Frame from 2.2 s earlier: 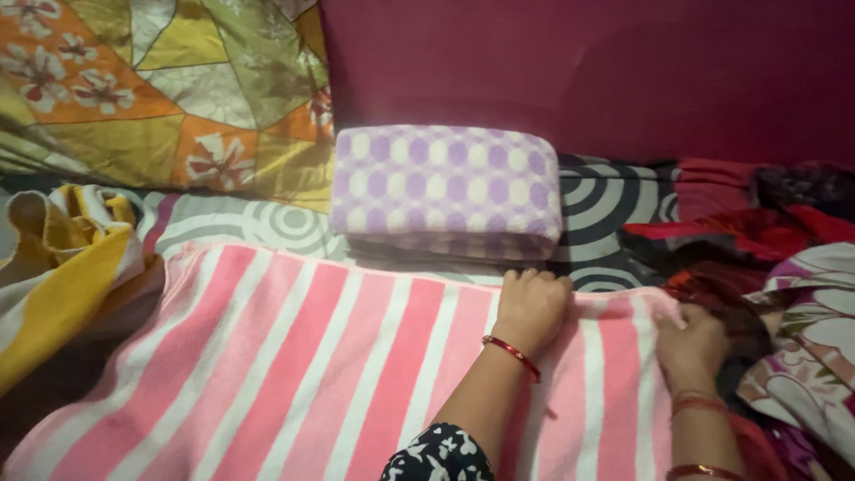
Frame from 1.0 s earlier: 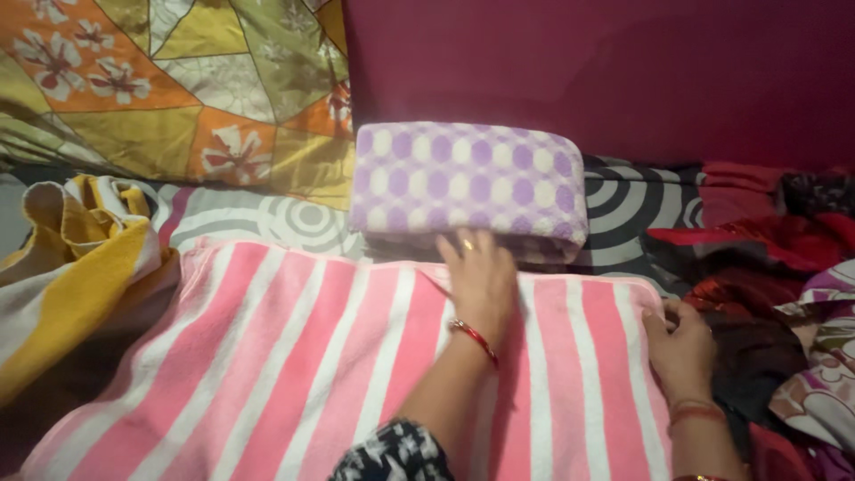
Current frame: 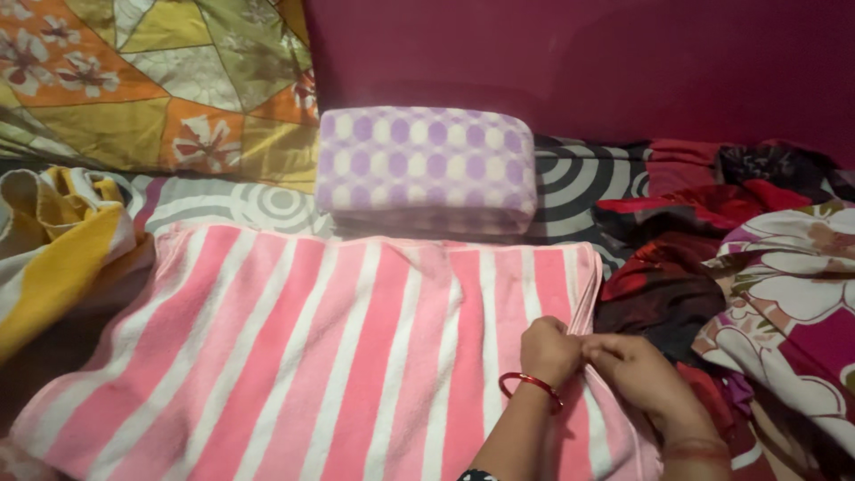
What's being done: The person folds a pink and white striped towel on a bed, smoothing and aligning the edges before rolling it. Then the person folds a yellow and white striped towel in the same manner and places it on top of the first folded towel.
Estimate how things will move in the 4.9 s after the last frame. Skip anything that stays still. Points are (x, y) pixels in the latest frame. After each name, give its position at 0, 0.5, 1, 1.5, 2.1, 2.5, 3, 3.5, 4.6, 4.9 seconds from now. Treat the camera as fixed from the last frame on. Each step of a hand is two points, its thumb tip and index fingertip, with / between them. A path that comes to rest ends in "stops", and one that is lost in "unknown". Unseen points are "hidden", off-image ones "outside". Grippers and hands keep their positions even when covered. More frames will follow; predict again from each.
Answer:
left hand: (573, 336)/(562, 331) (530, 322)/(531, 313) (532, 317)/(541, 303) (530, 311)/(530, 302) (535, 306)/(538, 288) (545, 318)/(541, 287) (560, 323)/(553, 299) (572, 323)/(552, 291) (592, 336)/(576, 301) (601, 338)/(580, 304)
right hand: (592, 357)/(581, 353) (588, 350)/(597, 335) (574, 349)/(573, 329) (598, 345)/(583, 336) (553, 346)/(549, 328) (607, 367)/(618, 357) (569, 289)/(586, 279) (635, 277)/(631, 265) (634, 339)/(603, 348) (637, 382)/(621, 369)

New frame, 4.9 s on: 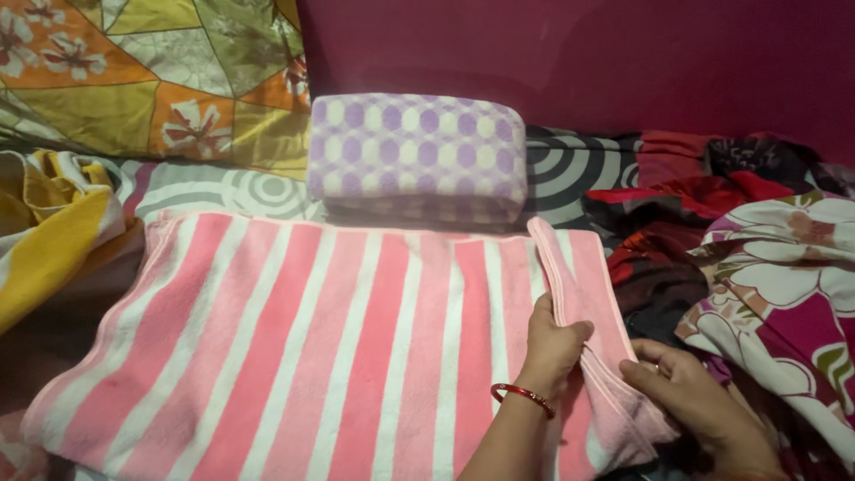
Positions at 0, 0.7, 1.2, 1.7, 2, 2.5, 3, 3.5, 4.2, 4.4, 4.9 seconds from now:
pink and white striped towel: (347, 347) (348, 347) (352, 347) (348, 339) (348, 339) (347, 333) (347, 327) (346, 340) stops
left hand: (588, 325)/(569, 292) (597, 333)/(572, 284) (611, 374)/(600, 321) (546, 310)/(551, 297) (473, 252)/(473, 243) (469, 256)/(466, 255) (479, 243)/(475, 215) (493, 283)/(474, 249) (535, 325)/(529, 286) (526, 351)/(522, 292) (549, 356)/(542, 315)
right hand: (622, 367)/(606, 355) (655, 405)/(649, 394) (641, 378)/(645, 377) (605, 284)/(606, 278) (565, 242)/(564, 231) (575, 269)/(576, 261) (596, 242)/(608, 229) (529, 276)/(546, 243) (555, 344)/(567, 303) (553, 372)/(551, 332) (580, 401)/(607, 352)

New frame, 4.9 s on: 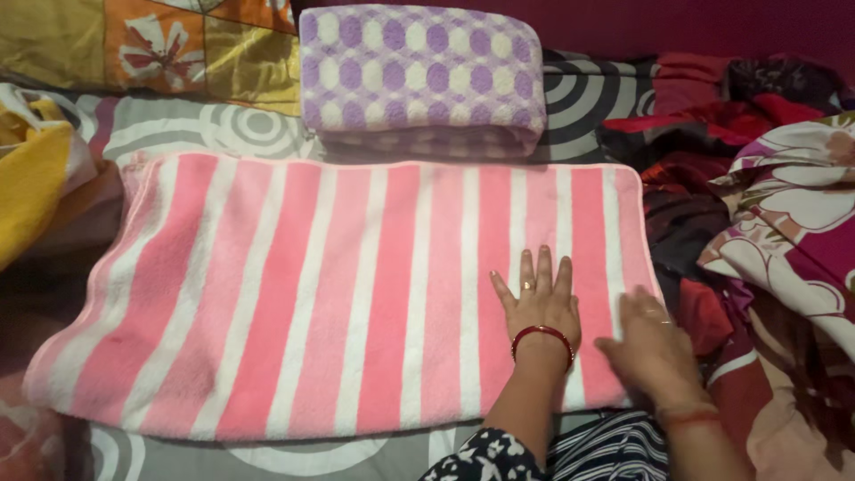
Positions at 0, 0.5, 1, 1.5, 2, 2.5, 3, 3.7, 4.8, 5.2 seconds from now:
pink and white striped towel: (367, 291) (367, 291) (367, 291) (367, 291) (367, 291) (367, 291) (385, 297) (357, 303) (419, 300) (380, 279)
left hand: (572, 297)/(563, 257) (584, 298)/(566, 256) (538, 302)/(530, 231) (446, 223)/(425, 184) (414, 206)/(385, 170) (615, 337)/(589, 289) (622, 298)/(603, 285) (556, 249)/(521, 212) (362, 218)/(362, 200) (242, 213)/(231, 198)
right hand: (598, 339)/(625, 291) (636, 339)/(679, 329) (587, 268)/(605, 240) (460, 235)/(463, 201) (472, 251)/(471, 210) (613, 316)/(652, 287) (613, 336)/(657, 318) (585, 347)/(582, 293) (411, 251)/(407, 215) (261, 183)/(272, 182)

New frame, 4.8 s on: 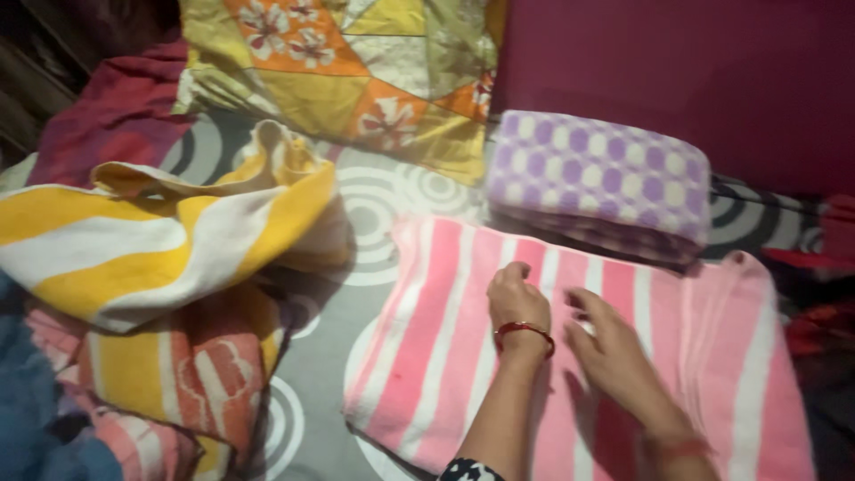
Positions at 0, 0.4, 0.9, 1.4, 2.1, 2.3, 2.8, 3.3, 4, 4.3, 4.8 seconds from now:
pink and white striped towel: (568, 374) (538, 345) (527, 337) (548, 342) (554, 340) (561, 346) (548, 349) (552, 351) (550, 353) (559, 342) (558, 339)
left hand: (523, 285)/(525, 269) (424, 254)/(419, 240) (412, 251)/(422, 243) (397, 243)/(393, 238) (396, 236)/(374, 209) (411, 263)/(368, 247) (379, 331)/(370, 328) (354, 344)/(352, 337) (337, 318)/(337, 316) (401, 315)/(390, 316) (391, 354)/(379, 331)
right hand: (570, 326)/(570, 293) (443, 234)/(448, 234) (450, 236)/(448, 230) (509, 237)/(491, 233) (488, 246)/(478, 242) (471, 251)/(491, 237) (420, 345)/(401, 343) (352, 383)/(377, 378) (360, 373)/(360, 366) (401, 270)/(410, 256) (415, 229)/(425, 229)

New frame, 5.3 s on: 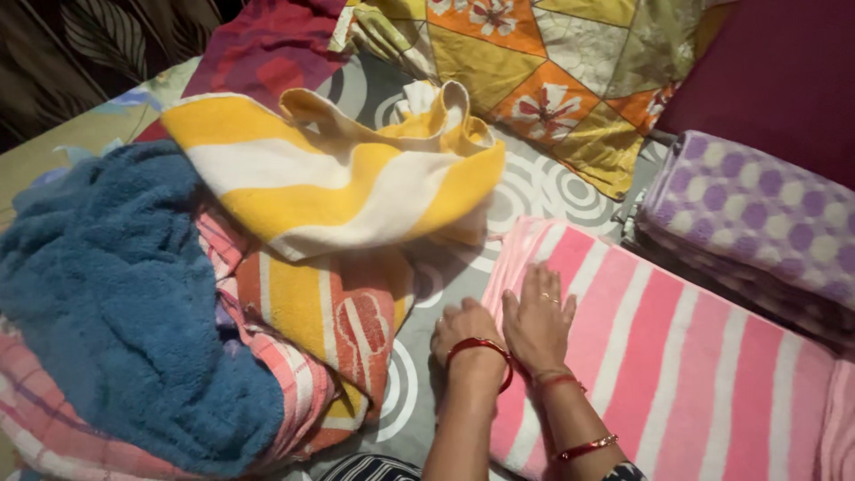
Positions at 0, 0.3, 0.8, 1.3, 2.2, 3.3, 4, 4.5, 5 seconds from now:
pink and white striped towel: (668, 394) (644, 411) (644, 411) (609, 407) (628, 391) (611, 380) stops
left hand: (489, 332)/(472, 315) (591, 310)/(580, 268) (610, 365)/(592, 289) outside/(795, 460) (611, 297)/(623, 265) (641, 334)/(635, 293) (531, 281)/(533, 248) (609, 361)/(608, 331) (609, 363)/(590, 312)
right hand: (514, 290)/(538, 259) (607, 318)/(621, 285) (736, 445)/(775, 403) outside (610, 435)/(609, 363) (662, 431)/(690, 395) (653, 349)/(677, 315) outside (629, 413)/(644, 374)

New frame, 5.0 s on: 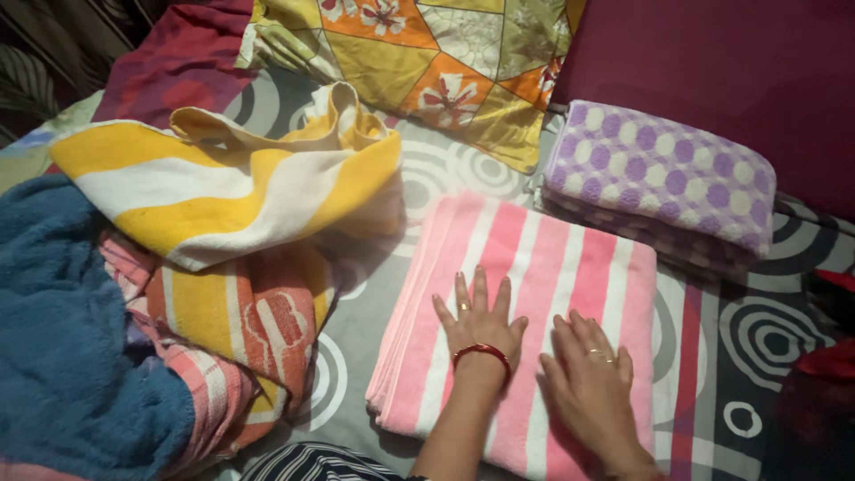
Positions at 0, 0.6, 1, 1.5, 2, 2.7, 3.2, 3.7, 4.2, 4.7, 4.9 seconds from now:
pink and white striped towel: (521, 334) (514, 334) (494, 326) (460, 294) (460, 298) (640, 278) (620, 286) (629, 288) (634, 268) stops
left hand: (523, 320)/(504, 277) (523, 330)/(508, 284) (503, 293)/(501, 282) (428, 254)/(431, 267) (442, 280)/(444, 290) (640, 297)/(601, 313) (576, 274)/(545, 282) (606, 299)/(591, 328) (625, 253)/(604, 212) (606, 250)/(586, 208) (581, 244)/(558, 201)
right hand: (545, 362)/(556, 325) (616, 354)/(616, 351) (529, 300)/(538, 260) (421, 268)/(445, 242) (455, 300)/(504, 244) (664, 269)/(618, 218) (695, 316)/(747, 316) (701, 317)/(768, 307) (661, 263)/(701, 246) (670, 274)/(709, 253) (677, 276)/(719, 252)

